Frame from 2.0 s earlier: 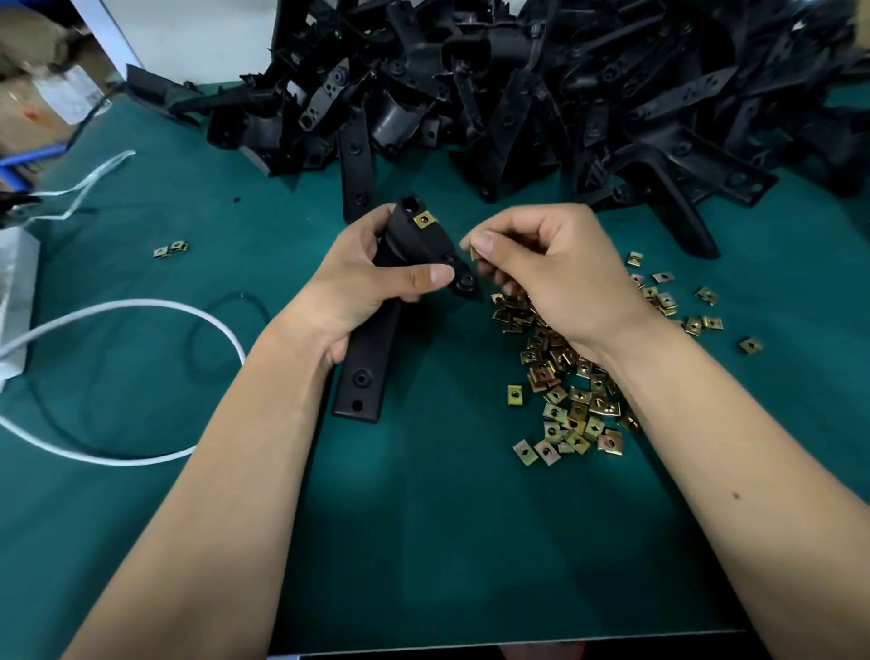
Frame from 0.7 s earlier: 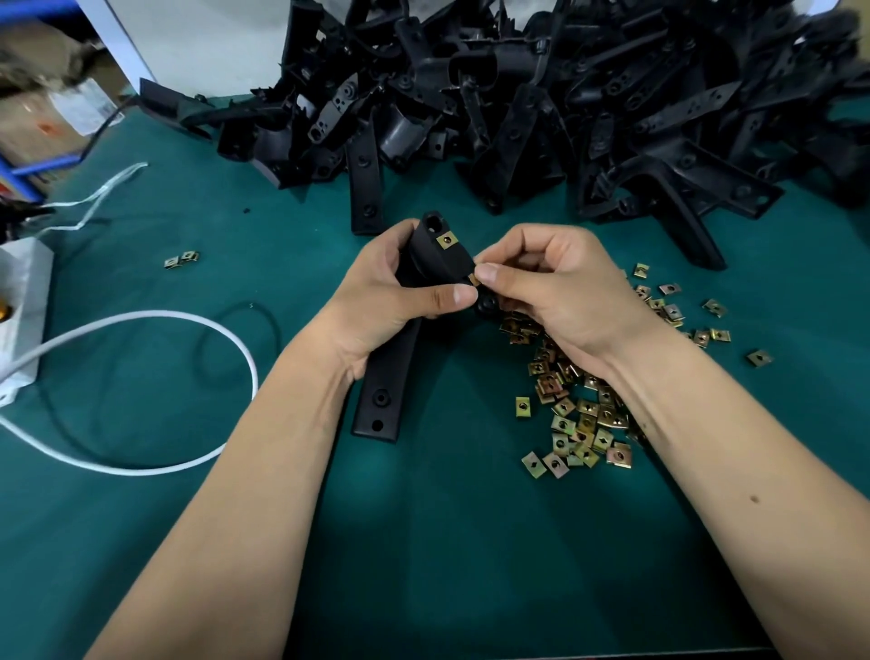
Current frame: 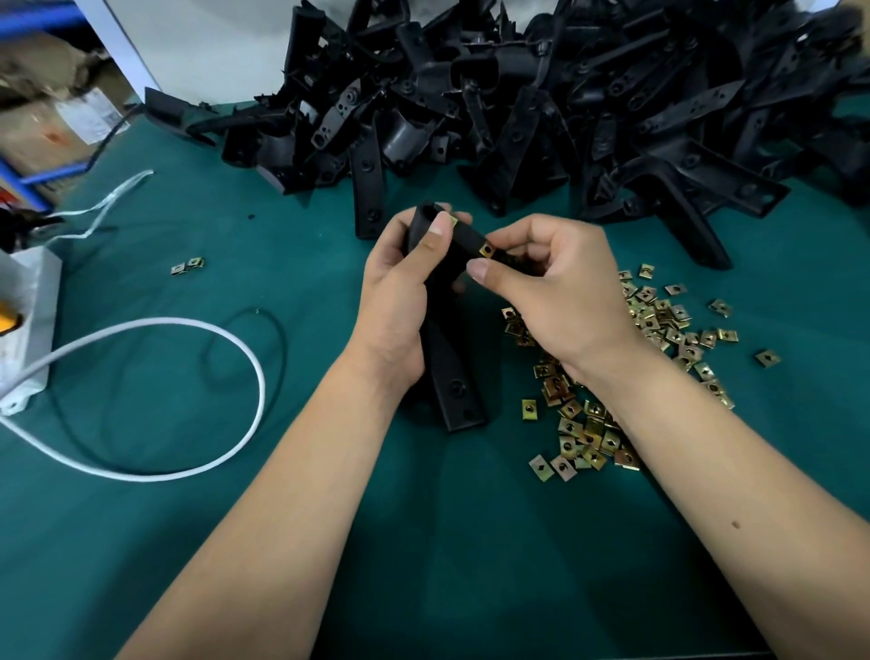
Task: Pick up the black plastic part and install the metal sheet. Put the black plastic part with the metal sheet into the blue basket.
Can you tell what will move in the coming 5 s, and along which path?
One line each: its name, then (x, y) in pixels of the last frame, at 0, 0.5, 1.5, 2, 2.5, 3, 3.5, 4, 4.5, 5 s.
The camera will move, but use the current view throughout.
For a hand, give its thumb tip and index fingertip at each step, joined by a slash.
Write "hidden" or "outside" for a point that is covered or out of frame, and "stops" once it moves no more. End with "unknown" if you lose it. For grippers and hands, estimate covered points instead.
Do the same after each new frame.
black plastic bracket: (438, 302) (435, 305) outside outside hidden hidden hidden hidden hidden hidden
black plastic bracket: (368, 181) (368, 181) (368, 181) (368, 181) (368, 181) (368, 181) (368, 181) (373, 204) (361, 235) (413, 257)
left hand: (447, 223)/(451, 223) (443, 225)/(444, 211) outside outside outside (835, 206)/(858, 221) (261, 236)/(275, 235) (359, 183)/(416, 214) (366, 235)/(418, 230) (416, 239)/(425, 179)
right hand: (471, 263)/(482, 248) (468, 264)/(479, 263) outside outside outside (822, 243)/(786, 242) (343, 252)/(334, 197) (389, 288)/(381, 286) (502, 290)/(490, 274) (527, 229)/(522, 238)

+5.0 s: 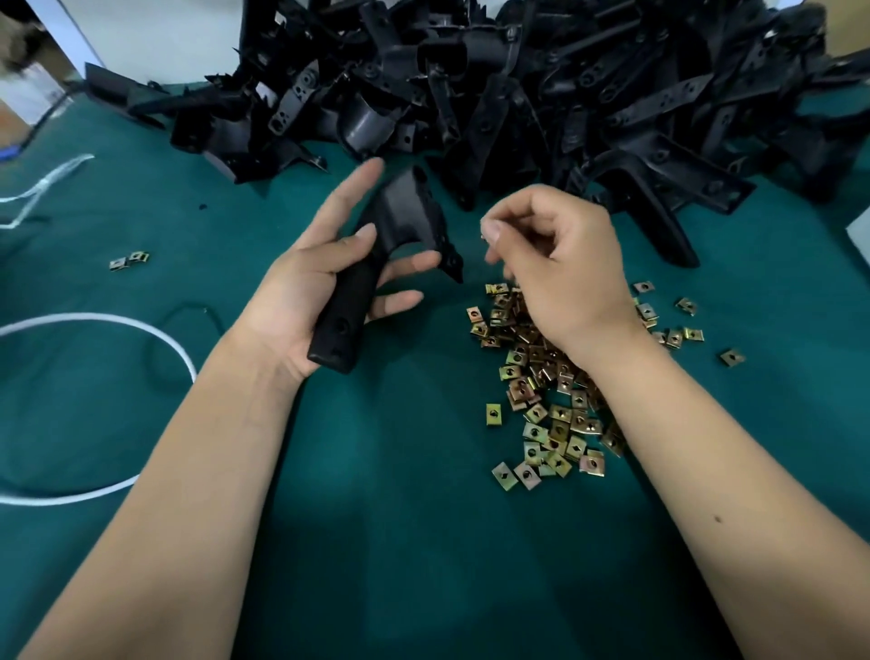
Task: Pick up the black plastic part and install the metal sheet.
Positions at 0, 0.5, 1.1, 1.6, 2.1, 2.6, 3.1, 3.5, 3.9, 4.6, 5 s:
black plastic bracket: (377, 252) (385, 268) (369, 296) (367, 292) (368, 298) (375, 302) (376, 304) (376, 304) (380, 308) (381, 292) (360, 286)
small brass metal clip: (485, 234) (487, 241) (478, 253) (472, 260) (470, 241) (458, 260) (457, 263) (457, 266) (452, 276) (447, 256) (412, 237)
left hand: (375, 233)/(384, 169) (388, 273)/(402, 171) (413, 264)/(407, 229) (409, 255)/(406, 221) (418, 273)/(412, 227) (434, 283)/(420, 232) (429, 287)/(417, 240) (432, 285)/(420, 238) (435, 292)/(426, 242) (432, 259)/(411, 234) (388, 225)/(373, 231)
right hand: (492, 224)/(487, 233) (486, 251)/(476, 233) (477, 235)/(484, 278) (472, 248)/(482, 288) (482, 249)/(456, 237) (470, 249)/(480, 295) (467, 252)/(487, 298) (465, 257)/(483, 300) (459, 263)/(470, 304) (490, 225)/(462, 249) (453, 317)/(462, 302)

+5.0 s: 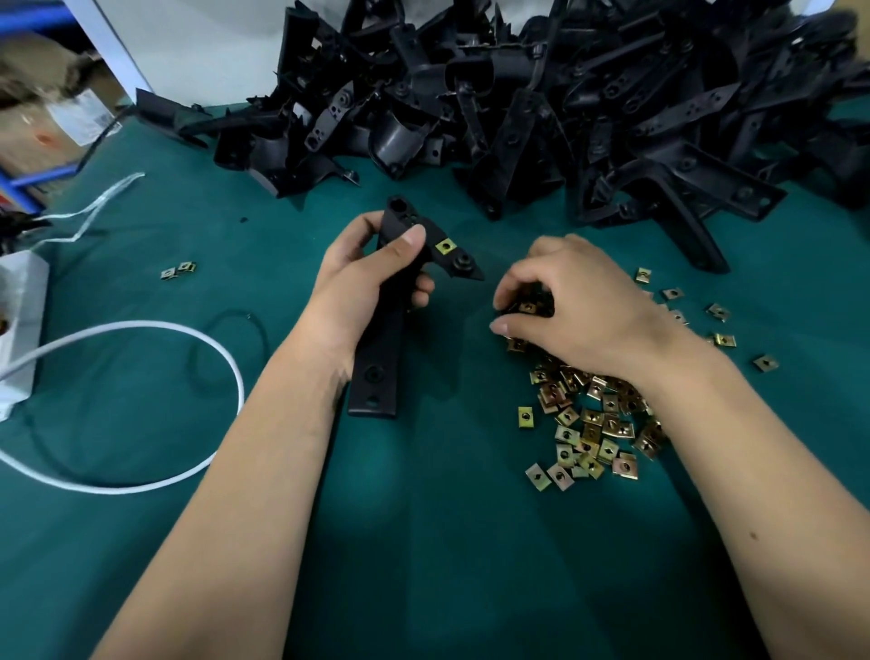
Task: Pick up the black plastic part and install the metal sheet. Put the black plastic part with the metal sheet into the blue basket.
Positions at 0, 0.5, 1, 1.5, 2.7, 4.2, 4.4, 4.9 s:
black plastic bracket: (393, 293) (413, 310) (423, 320) (430, 325) (417, 306) outside outside hidden
small brass metal clip: (446, 246) (477, 283) (495, 302) (500, 311) (478, 265) hidden hidden hidden
small brass metal clip: hidden (515, 242) (487, 255) (496, 261) (451, 226) hidden hidden hidden
left hand: (424, 234)/(409, 240) (454, 262)/(445, 257) (467, 268)/(468, 263) (474, 274)/(476, 264) (430, 238)/(438, 215) outside outside outside
right hand: (484, 322)/(493, 308) (527, 232)/(514, 240) (494, 261)/(496, 251) (502, 268)/(505, 257) (465, 280)/(483, 283) outside outside outside

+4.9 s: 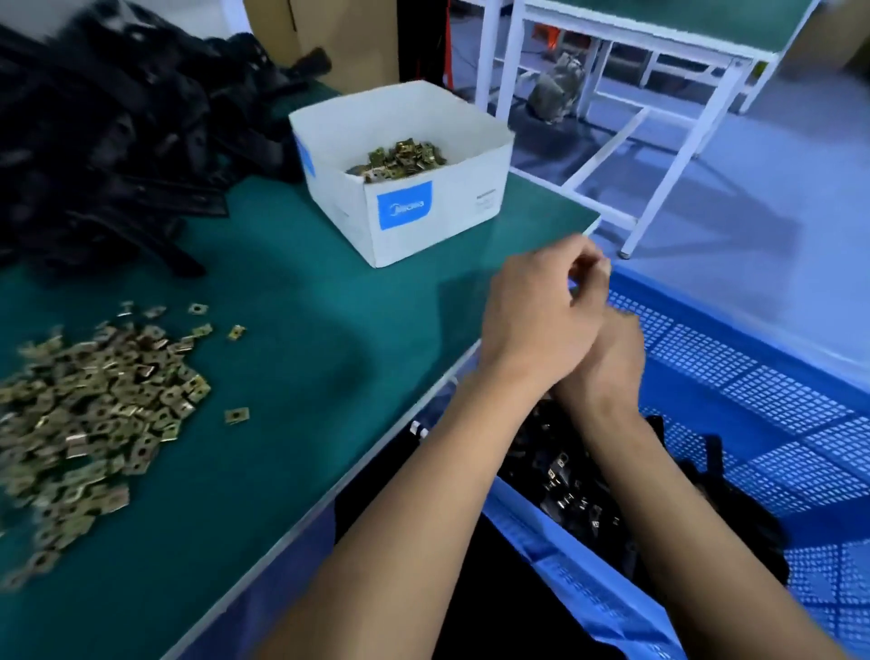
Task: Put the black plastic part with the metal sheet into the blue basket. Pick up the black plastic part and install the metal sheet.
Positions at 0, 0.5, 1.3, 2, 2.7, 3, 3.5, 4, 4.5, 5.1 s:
left hand: (591, 265)/(598, 274) outside outside outside outside outside outside outside outside outside
right hand: (567, 327)/(557, 331) outside outside outside outside outside outside outside outside outside

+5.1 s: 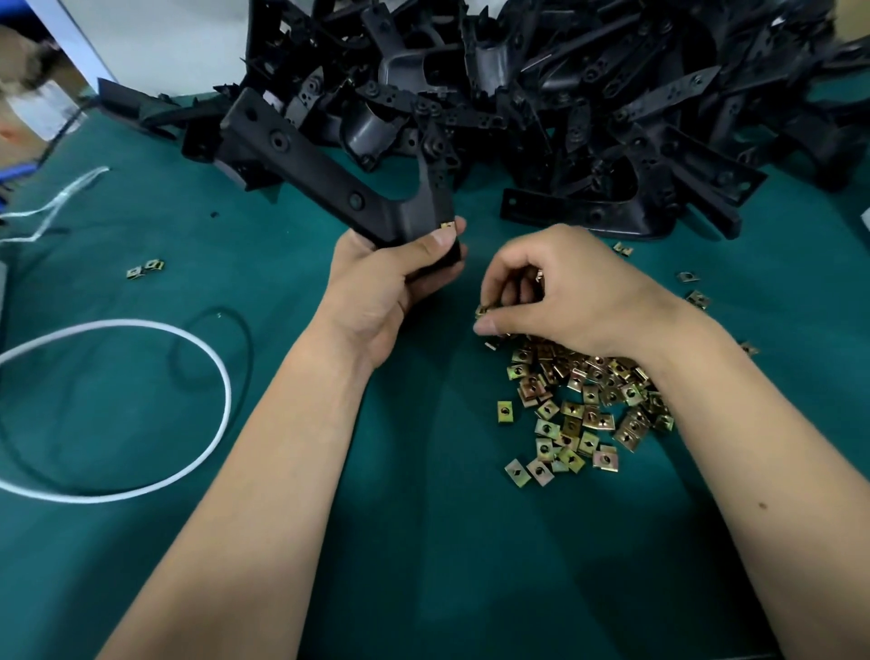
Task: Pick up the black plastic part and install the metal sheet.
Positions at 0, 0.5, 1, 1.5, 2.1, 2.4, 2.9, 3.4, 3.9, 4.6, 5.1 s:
black plastic bracket: (374, 214) (380, 212) (389, 209) (347, 210) (401, 217) (407, 230) (410, 234) (422, 241) (408, 231) (417, 242) (413, 233)
small brass metal clip: (447, 227) (452, 234) (462, 232) (424, 211) (471, 243) (471, 275) (473, 269) (480, 289) (480, 242) (477, 261) (485, 257)
small brass metal clip: hidden hidden hidden (447, 311) (507, 206) (504, 201) (495, 212) (494, 238) (468, 188) (479, 210) (481, 204)
left hand: (446, 242)/(449, 225) (441, 206)/(440, 211) (448, 215)/(453, 219) (410, 194)/(407, 200) (465, 240)/(451, 189) (462, 231)/(461, 207) (461, 228)/(453, 215) (480, 248)/(465, 236) (460, 215)/(450, 210) (462, 228)/(450, 226) (466, 230)/(448, 223)
right hand: (472, 329)/(488, 311) (497, 247)/(487, 233) (520, 234)/(499, 237) (446, 312)/(444, 289) (508, 221)/(492, 192) (505, 220)/(502, 202) (499, 223)/(496, 206) (501, 243)/(513, 196) (501, 210)/(494, 234) (485, 261)/(488, 277) (490, 212)/(472, 228)

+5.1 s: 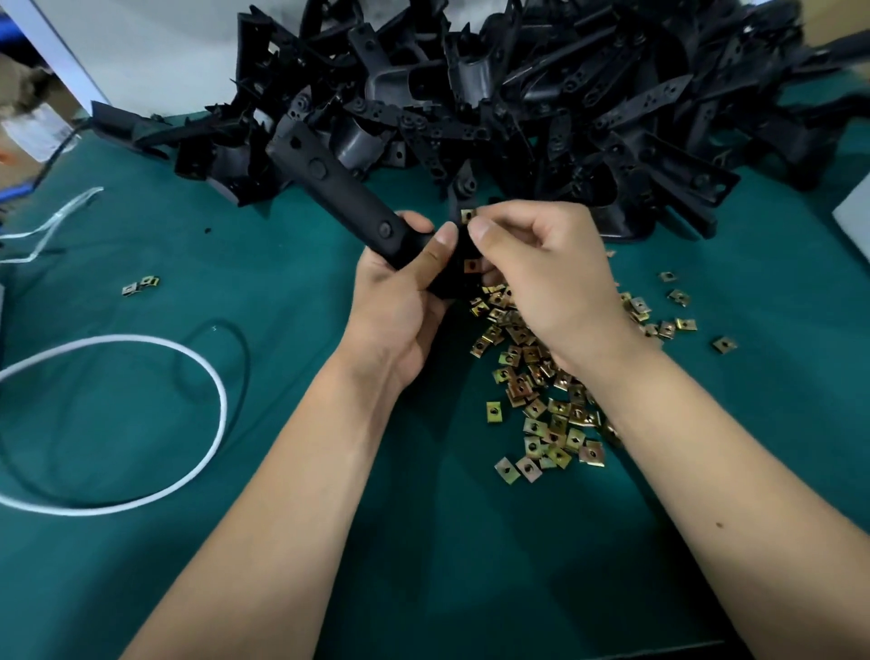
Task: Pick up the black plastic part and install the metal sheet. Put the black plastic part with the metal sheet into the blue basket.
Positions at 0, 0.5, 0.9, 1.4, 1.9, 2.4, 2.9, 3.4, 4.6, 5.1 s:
black plastic bracket: (402, 245) outside outside hidden hidden hidden hidden hidden hidden hidden
black plastic bracket: hidden hidden hidden hidden hidden hidden (421, 146) (317, 224) (425, 243) (430, 246)
left hand: (454, 240)/(437, 234) outside outside outside outside (360, 219)/(371, 224) (387, 190)/(422, 211) (367, 211)/(348, 188) (473, 284)/(405, 187) (474, 288)/(408, 188)
right hand: (476, 223)/(459, 238) outside outside outside outside (464, 240)/(467, 178) (426, 114)/(411, 98) (462, 221)/(454, 213) (475, 248)/(475, 232) (480, 257)/(467, 247)

